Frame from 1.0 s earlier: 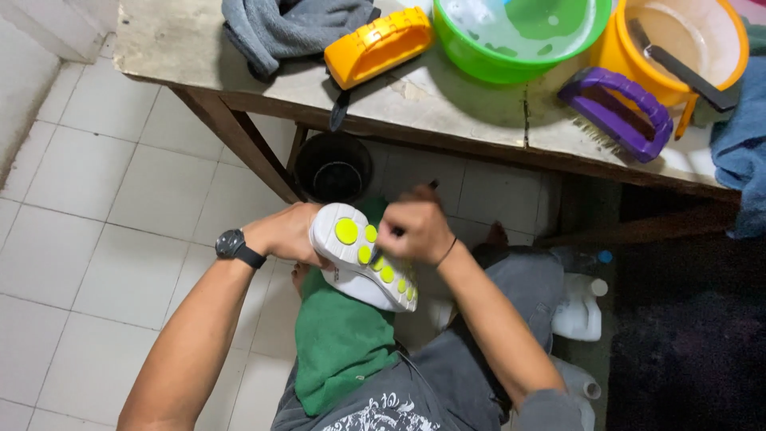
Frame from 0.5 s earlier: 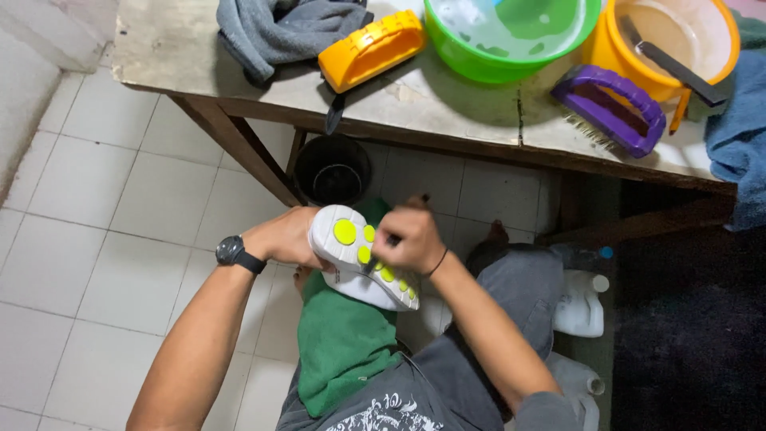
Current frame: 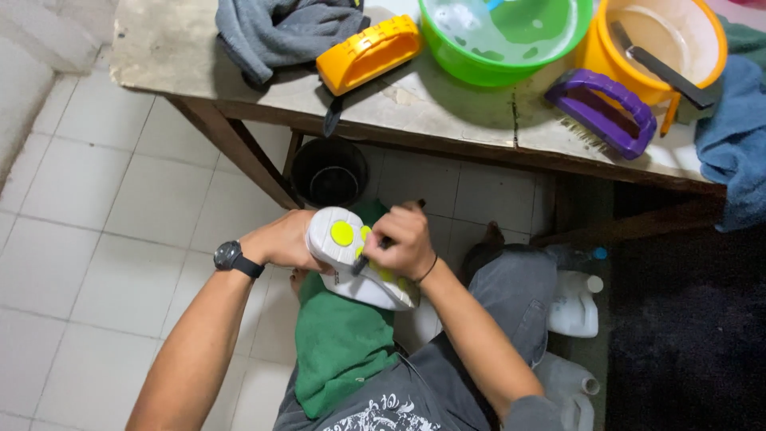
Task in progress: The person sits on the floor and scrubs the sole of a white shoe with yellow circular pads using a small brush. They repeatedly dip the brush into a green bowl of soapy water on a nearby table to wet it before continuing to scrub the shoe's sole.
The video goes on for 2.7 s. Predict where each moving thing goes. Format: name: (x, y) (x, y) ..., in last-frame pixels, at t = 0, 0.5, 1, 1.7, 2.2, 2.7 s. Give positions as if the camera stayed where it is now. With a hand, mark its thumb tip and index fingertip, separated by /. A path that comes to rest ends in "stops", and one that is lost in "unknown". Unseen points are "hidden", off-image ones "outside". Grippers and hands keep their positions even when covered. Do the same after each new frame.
white shoe with yellow pads: (357, 259) (353, 260) (339, 268) (334, 289) (337, 283) (367, 269)
small black brush: (381, 245) (381, 239) (378, 255) (380, 250) (416, 235) (739, 47)
left hand: (338, 277)/(339, 234) (340, 286)/(334, 243) (329, 304)/(310, 270) (317, 327)/(296, 287) (313, 328)/(297, 285) (357, 309)/(333, 253)
right hand: (368, 232)/(380, 244) (372, 227)/(379, 237) (375, 244)/(385, 256) (378, 250)/(383, 264) (416, 225)/(422, 240) outside/(764, 34)

